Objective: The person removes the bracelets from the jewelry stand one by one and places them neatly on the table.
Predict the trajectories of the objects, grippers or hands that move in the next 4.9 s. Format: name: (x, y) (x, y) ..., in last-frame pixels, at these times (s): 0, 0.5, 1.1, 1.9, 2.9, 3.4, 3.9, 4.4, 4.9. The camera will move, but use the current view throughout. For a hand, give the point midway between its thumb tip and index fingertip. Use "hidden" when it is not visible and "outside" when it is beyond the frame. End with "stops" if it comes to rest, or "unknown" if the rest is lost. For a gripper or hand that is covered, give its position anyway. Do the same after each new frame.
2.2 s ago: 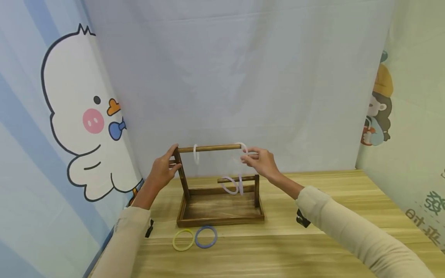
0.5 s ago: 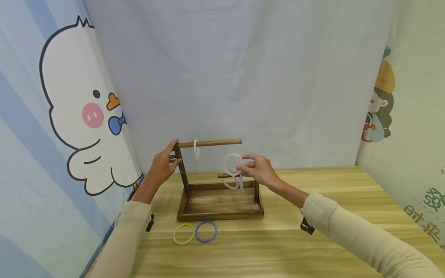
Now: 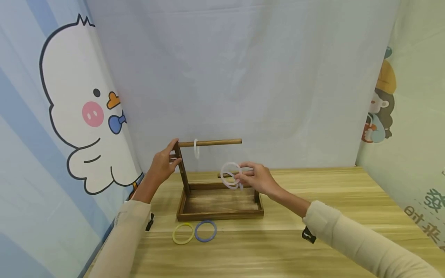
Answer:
pale pink bracelet: (231, 174) (229, 188) (229, 204) (229, 219) (228, 227) stops
right hand: (233, 170) (233, 183) (231, 197) (231, 210) (230, 218) (230, 218) (230, 218) (231, 216) (224, 205)

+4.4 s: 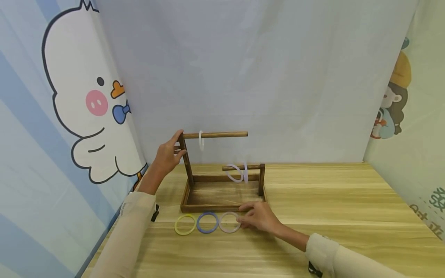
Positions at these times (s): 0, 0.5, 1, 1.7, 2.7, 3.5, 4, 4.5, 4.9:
right hand: (235, 210) (228, 199) (224, 189) (217, 174) (208, 161) (199, 147) (195, 144) (200, 142) (202, 142)

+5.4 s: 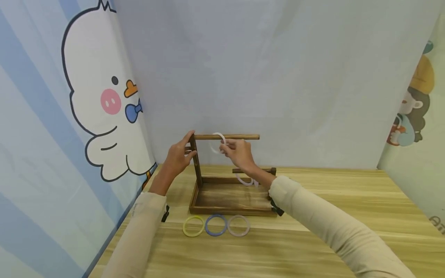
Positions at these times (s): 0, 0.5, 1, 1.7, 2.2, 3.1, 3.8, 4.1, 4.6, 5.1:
white bracelet: (218, 143) (225, 143) (234, 143) (245, 144) (252, 144) (261, 145) (262, 156) (262, 163) (262, 176) (262, 187)
right hand: (218, 143) (226, 143) (234, 143) (244, 144) (252, 144) (261, 146) (264, 153) (264, 159) (264, 171) (263, 182)

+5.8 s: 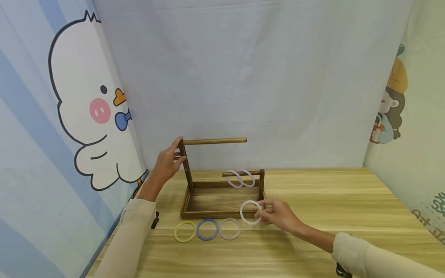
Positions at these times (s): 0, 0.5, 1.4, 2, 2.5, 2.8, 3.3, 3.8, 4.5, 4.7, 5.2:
white bracelet: (251, 212) (251, 223) (250, 227) stops
right hand: (252, 205) (252, 214) (252, 216) (252, 217) (252, 215) (250, 212) (247, 205) (246, 200) (243, 191) (241, 188) (236, 184)

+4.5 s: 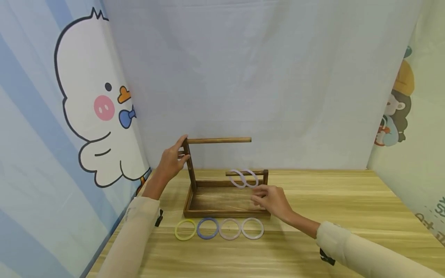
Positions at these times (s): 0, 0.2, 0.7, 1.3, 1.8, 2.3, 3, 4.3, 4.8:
lavender bracelet: (238, 179) (238, 179) (238, 179) (236, 179) (234, 179) (228, 180) (225, 180) (213, 192) (208, 198)
right hand: (247, 191) (245, 188) (240, 184) (237, 181) (234, 181) (230, 181) (228, 181) (217, 188) (213, 193)

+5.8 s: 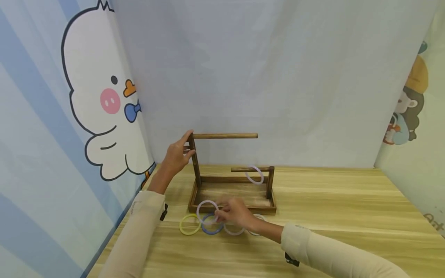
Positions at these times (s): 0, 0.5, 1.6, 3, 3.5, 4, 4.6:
lavender bracelet: (208, 212) (208, 224) (199, 241) stops
right hand: (212, 205) (211, 215) (205, 224) (216, 213) (228, 208) (241, 201) (254, 192)

